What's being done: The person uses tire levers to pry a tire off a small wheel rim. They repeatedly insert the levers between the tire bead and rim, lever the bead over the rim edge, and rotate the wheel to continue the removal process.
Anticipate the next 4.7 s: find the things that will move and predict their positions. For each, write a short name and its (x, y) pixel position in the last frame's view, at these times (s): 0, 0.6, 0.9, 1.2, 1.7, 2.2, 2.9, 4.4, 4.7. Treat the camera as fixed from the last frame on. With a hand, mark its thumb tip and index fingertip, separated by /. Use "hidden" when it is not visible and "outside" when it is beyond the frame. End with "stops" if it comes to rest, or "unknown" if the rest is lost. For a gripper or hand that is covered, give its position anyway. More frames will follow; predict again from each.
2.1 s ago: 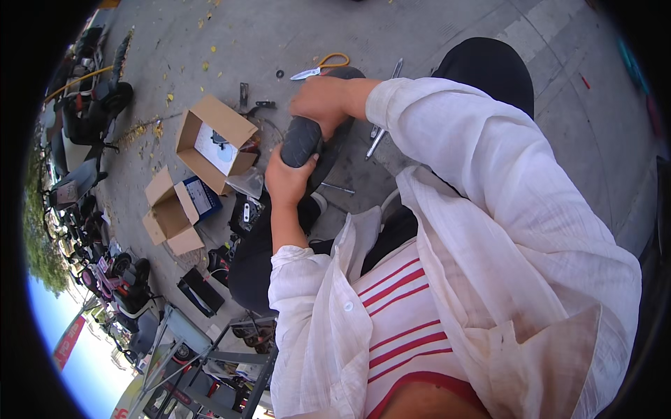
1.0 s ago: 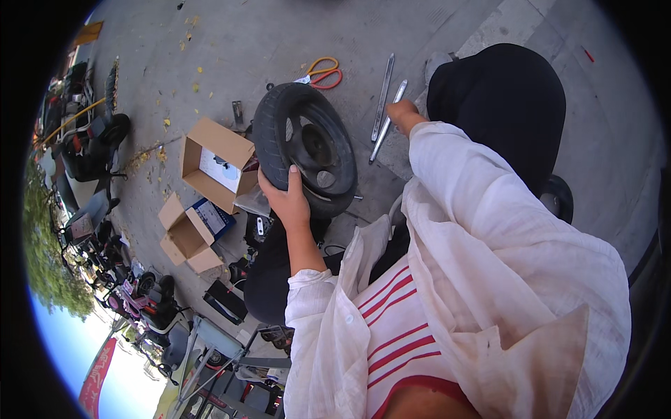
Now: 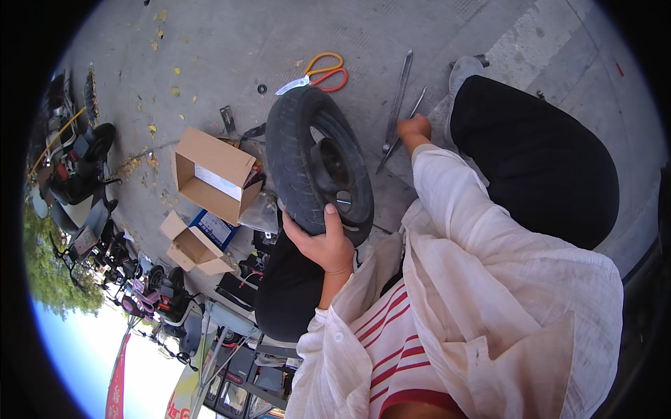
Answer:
small wheel with black tire: (320, 166) (319, 186) (318, 198) (316, 204) (342, 203) (316, 181) (324, 192) (336, 198) (336, 198)
long steel tire lever: (403, 130) (361, 190) (349, 325) (363, 324) (363, 301) (345, 293) (374, 244) hidden (623, 340)
left hand: (327, 207)/(288, 205) (331, 198)/(288, 201) (338, 206)/(289, 205) (328, 218)/(282, 207) (378, 247)/(326, 227) (277, 244)/(270, 219) (314, 222)/(281, 200) (338, 207)/(297, 204) (333, 208)/(292, 204)
right hand: (400, 120)/(410, 122) (341, 104)/(350, 109) (339, 159)/(347, 163) (343, 162)/(348, 169) (321, 138)/(318, 157) (319, 233)/(325, 212) (335, 145)/(342, 159) unknown

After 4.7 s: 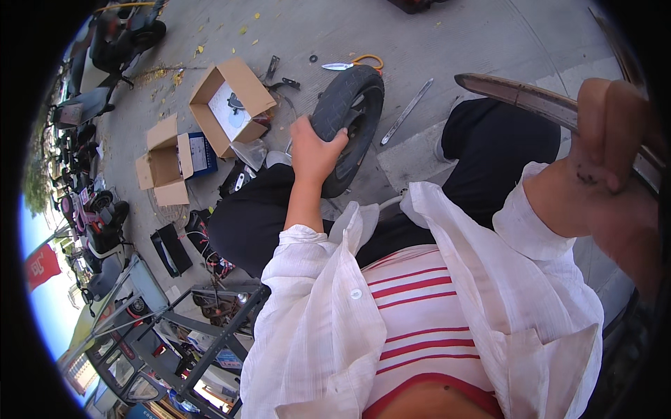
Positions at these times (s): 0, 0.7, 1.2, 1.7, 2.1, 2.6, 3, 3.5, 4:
small wheel with black tire: (348, 128) (345, 127) (345, 128) (344, 128) (345, 130) (366, 135) (370, 132) (362, 133) (359, 134)
long steel tire lever: (592, 120) (527, 93) (525, 96) (532, 71) (403, 95) (400, 126) (412, 121) (404, 116) (401, 118)
left hand: (343, 132)/(310, 118) (342, 131)/(306, 117) (341, 131)/(305, 118) (341, 129)/(304, 113) (341, 131)/(309, 106) (107, 268)/(103, 239) (146, 359)/(138, 350) (147, 345)/(134, 333) (143, 339)/(127, 325)

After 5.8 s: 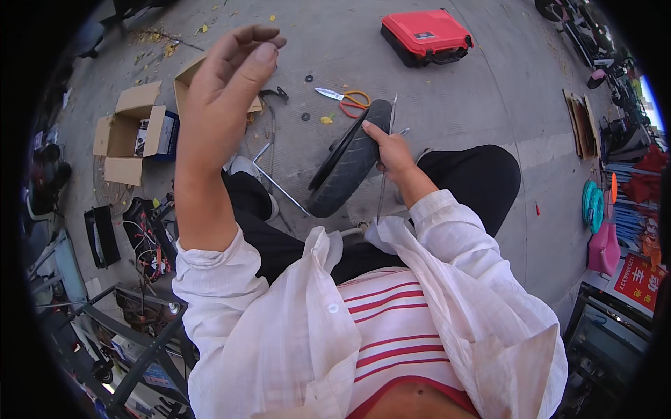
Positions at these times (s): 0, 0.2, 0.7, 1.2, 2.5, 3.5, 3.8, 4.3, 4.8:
small wheel with black tire: (349, 158) (345, 160) (327, 155) (323, 157) (341, 132) (315, 126) (317, 123) (313, 122) (309, 124)
long steel tire lever: (386, 157) (375, 164) (391, 160) (383, 165) (404, 150) (390, 102) (375, 98) (377, 121) (363, 140)
left hand: (261, 49)/(274, 30) (357, 155)/(329, 124) (322, 159)/(300, 137) (315, 157)/(285, 128) (320, 156)/(310, 116) (305, 123)/(286, 115) (307, 123)/(289, 114) (303, 122)/(283, 113) (300, 123)/(274, 112)
right hand: (366, 122)/(367, 138) (354, 134)/(352, 146) (410, 122)/(380, 136) (382, 130)/(370, 142) (411, 118)/(396, 123) (349, 115)/(350, 111) (339, 117)/(342, 114) (344, 122)/(353, 117) (338, 136)/(346, 130)

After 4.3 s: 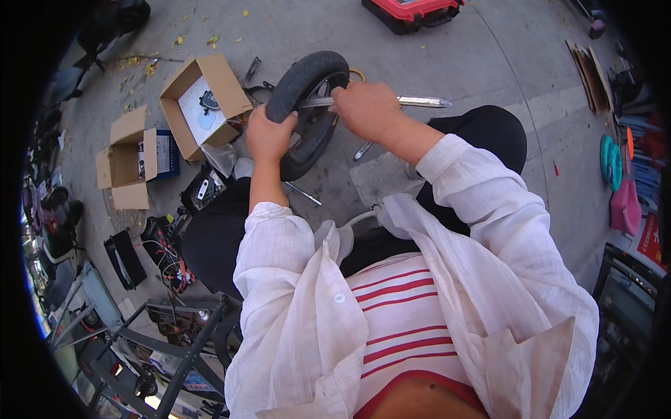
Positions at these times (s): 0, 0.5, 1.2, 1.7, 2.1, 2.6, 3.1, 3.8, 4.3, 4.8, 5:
small wheel with black tire: (306, 113) (302, 116) (312, 109) (341, 115) (339, 115) (336, 114) (328, 112) (319, 115) stops
long steel tire lever: (372, 102) (361, 124) (342, 139) (361, 143) (363, 145) (361, 148) (357, 155) (356, 137) (374, 100) (391, 90) (394, 101)
left hand: (294, 115)/(273, 110) (291, 117)/(264, 110) (318, 129)/(281, 106) (350, 144)/(316, 113) (351, 146)/(315, 113) (347, 145)/(313, 113) (337, 142)/(303, 113) (323, 141)/(291, 112) (327, 147)/(298, 113) (322, 142)/(289, 103) (326, 138)/(290, 106)
right hand: (336, 109)/(345, 101) (333, 124)/(341, 116) (334, 140)/(334, 131) (349, 141)/(351, 134) (352, 145)/(354, 139) (350, 149)/(351, 140) (346, 156)/(353, 154) (350, 144)/(351, 140) (371, 101)/(368, 102) (386, 92)/(391, 94) (377, 90)/(386, 99)

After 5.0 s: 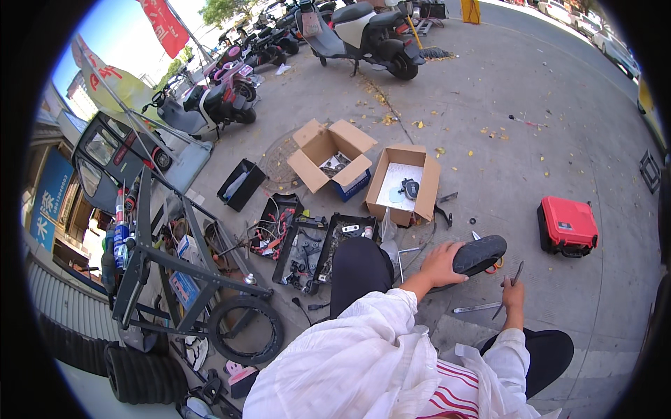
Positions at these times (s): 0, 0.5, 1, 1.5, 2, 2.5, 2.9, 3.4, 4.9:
small wheel with black tire: (471, 261) (471, 260) (459, 266) (457, 265) (451, 265) (450, 262) (450, 260) (450, 259) (458, 266)
long steel tire lever: (508, 291) (527, 276) (536, 258) (526, 271) (512, 258) (500, 276) (484, 291) (467, 292) (455, 290)
left hand: (463, 277)/(462, 242) (457, 275)/(465, 243) (459, 267)/(451, 241) (457, 260)/(446, 234) (453, 254)/(443, 234) (450, 251)/(441, 231) (450, 251)/(439, 229) (451, 251)/(438, 227) (456, 245)/(450, 241)
right hand: (505, 276)/(505, 286) (538, 252)/(527, 269) (525, 247)/(529, 248) (505, 272)/(504, 268) (491, 264)/(490, 263) (477, 275)/(478, 272) (468, 275)/(472, 275) (458, 278)/(462, 276) (446, 281)/(451, 282)

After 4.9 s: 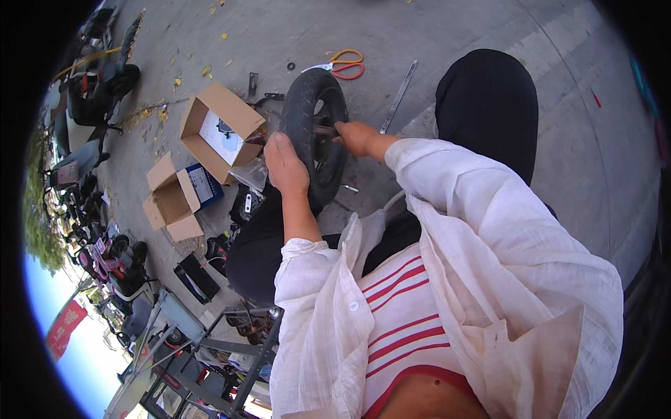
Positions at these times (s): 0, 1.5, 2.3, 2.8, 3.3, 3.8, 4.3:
small wheel with black tire: (312, 136) (315, 144) (300, 157) (308, 157) (310, 143) (300, 121) (383, 115)
long steel tire lever: (351, 134) (362, 51) (355, 38) (351, 53) (352, 49) (383, 4) (392, 10)
left hand: (280, 135)/(279, 131) (323, 127)/(302, 129) (311, 129)/(285, 133) (327, 135)/(298, 132) (317, 151)/(282, 138) (278, 171)/(235, 153) (406, 142)/(403, 105)
right hand: (334, 141)/(340, 134) (364, 52)/(365, 52) (359, 48)/(366, 36) (357, 66)/(361, 51) (354, 62)/(357, 49) (394, 23)/(405, 15) (396, 28)/(406, 22)

